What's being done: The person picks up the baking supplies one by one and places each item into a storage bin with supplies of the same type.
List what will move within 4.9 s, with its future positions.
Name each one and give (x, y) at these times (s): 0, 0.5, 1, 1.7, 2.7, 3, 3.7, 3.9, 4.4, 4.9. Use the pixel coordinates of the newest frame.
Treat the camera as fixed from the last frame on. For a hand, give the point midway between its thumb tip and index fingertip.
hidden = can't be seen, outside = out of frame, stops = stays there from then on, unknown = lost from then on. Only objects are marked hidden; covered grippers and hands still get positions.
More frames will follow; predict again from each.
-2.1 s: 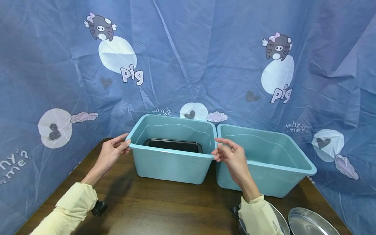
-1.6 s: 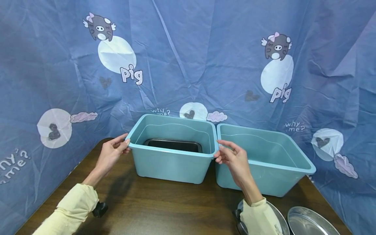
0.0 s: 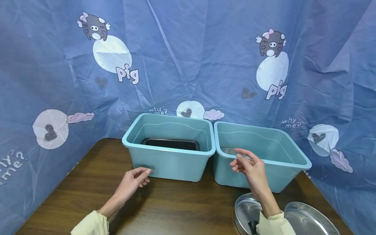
left hand: (151, 167) (167, 171) (179, 176) (194, 182) (208, 188) (210, 189) (216, 192) (218, 193) (222, 196) (225, 197)
right hand: (231, 149) (242, 151) (251, 153) (266, 157) (287, 160) (291, 160) (300, 158) stops

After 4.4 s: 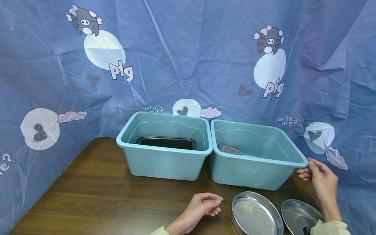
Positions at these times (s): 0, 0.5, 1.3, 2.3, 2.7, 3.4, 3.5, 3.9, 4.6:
round metal sieve: (257, 215) (257, 215) (257, 215) (257, 215) (257, 215) (260, 216) (262, 216) (263, 215) (264, 209)
left hand: (219, 195) (222, 197) (229, 202) (233, 202) (232, 203) (234, 204) (234, 204) (235, 201) (236, 192)

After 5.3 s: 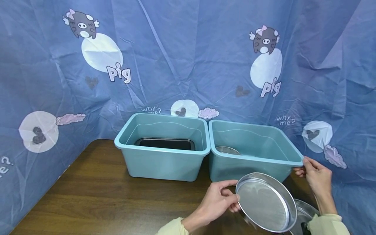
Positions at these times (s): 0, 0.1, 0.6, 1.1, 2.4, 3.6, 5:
round metal sieve: (266, 203) (266, 202) (267, 199) (266, 193) (258, 165) (253, 151) (244, 138)
left hand: (237, 185) (237, 185) (237, 182) (236, 177) (230, 155) (226, 144) (220, 134)

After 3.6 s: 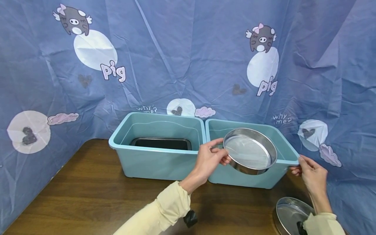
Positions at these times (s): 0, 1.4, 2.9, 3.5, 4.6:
round metal sieve: (250, 151) (240, 137) (239, 134) (228, 149) (228, 149)
left hand: (223, 143) (217, 133) (217, 130) (222, 133) (235, 146)

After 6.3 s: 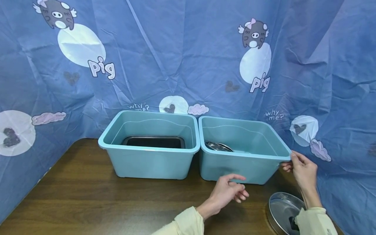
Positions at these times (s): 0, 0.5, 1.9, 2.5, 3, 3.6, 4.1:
left hand: (242, 180) (247, 187) (262, 199) (264, 200) (265, 201) (267, 202) (269, 202)

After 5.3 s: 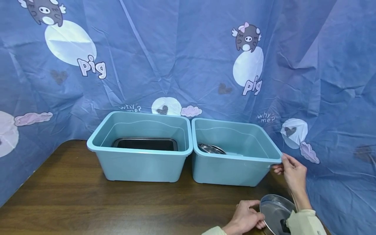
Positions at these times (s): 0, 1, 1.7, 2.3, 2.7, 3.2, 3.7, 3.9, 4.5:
round metal sieve: (281, 215) (273, 214) (264, 211) (260, 210) (258, 207) (259, 207) (261, 207) (260, 205) (259, 203)
left hand: (258, 205) (249, 202) (240, 196) (235, 193) (233, 191) (233, 190) (234, 189) (234, 187) (232, 185)

